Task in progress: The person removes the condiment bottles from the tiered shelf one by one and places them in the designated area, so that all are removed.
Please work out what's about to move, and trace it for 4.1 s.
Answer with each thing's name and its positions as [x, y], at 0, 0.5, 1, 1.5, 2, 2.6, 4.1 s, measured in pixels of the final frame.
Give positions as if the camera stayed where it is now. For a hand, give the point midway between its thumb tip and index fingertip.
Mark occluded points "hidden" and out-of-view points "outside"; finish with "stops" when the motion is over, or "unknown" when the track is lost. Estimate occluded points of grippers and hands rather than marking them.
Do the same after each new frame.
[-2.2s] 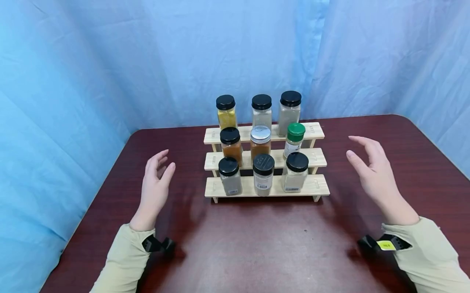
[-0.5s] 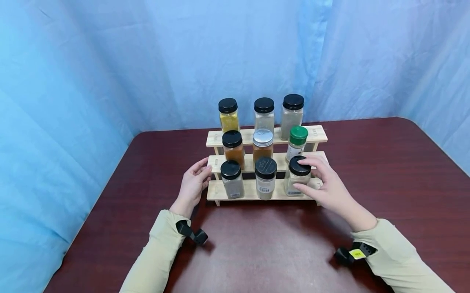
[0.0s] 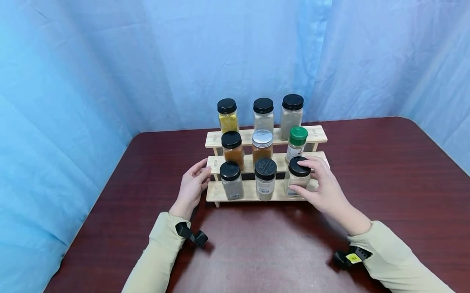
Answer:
square black-lidded jar of beige powder: [297, 177] [296, 177] [305, 174] [339, 171] [353, 163] [349, 148] [339, 144]
right hand: [299, 175] [296, 174] [307, 171] [345, 171] [360, 160] [351, 145] [340, 138]

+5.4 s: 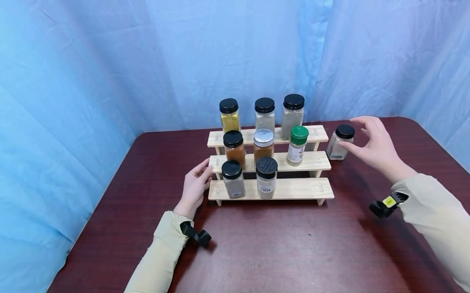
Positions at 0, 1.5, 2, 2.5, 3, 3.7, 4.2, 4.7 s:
right hand: [348, 133] [317, 156] [293, 168] [282, 171] [272, 177] [269, 177] stops

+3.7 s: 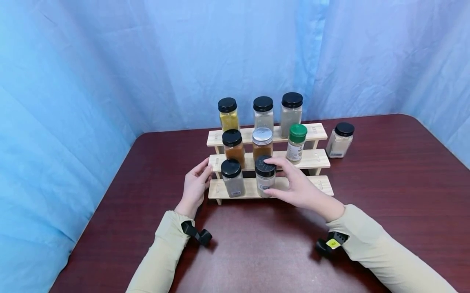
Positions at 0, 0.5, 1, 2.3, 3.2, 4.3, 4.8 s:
round labeled spice jar with black shaker lid: [265, 177] [265, 177] [264, 177] [293, 177] [326, 175] [365, 154] [372, 148]
right hand: [268, 175] [267, 173] [266, 175] [294, 176] [332, 173] [372, 150] [378, 142]

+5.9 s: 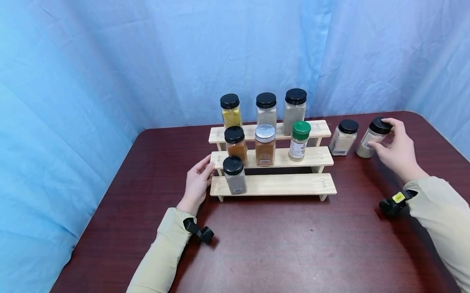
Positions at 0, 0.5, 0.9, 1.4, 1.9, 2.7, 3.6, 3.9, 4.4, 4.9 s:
right hand: [378, 130] [375, 130] [374, 130] [373, 130] [383, 126] [381, 130] [328, 152] [304, 161] [268, 171] [247, 173]

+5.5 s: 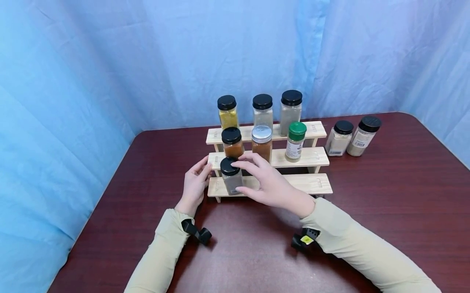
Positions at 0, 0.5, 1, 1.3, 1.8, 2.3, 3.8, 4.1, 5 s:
square black-lidded jar of gray powder: [231, 177] [232, 177] [233, 178] [233, 177] [233, 177] [233, 178] [270, 188] [288, 185] [347, 175]
right hand: [238, 177] [237, 177] [238, 175] [238, 175] [238, 175] [238, 176] [276, 187] [296, 185] [358, 173]

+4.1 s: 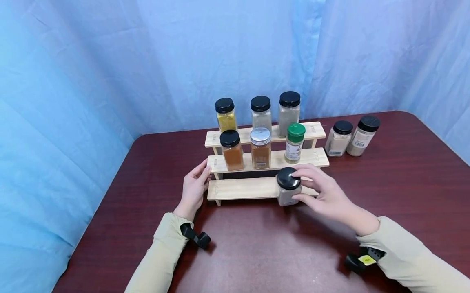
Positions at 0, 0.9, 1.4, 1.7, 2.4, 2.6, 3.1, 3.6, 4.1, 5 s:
square black-lidded jar of gray powder: [289, 186] [348, 176] [377, 163] [386, 161] [392, 154] [392, 151] [393, 147] [388, 140] [386, 136] [386, 136]
right hand: [295, 186] [359, 173] [385, 158] [394, 155] [399, 145] [400, 143] [403, 139] [398, 132] [395, 129] [403, 120]

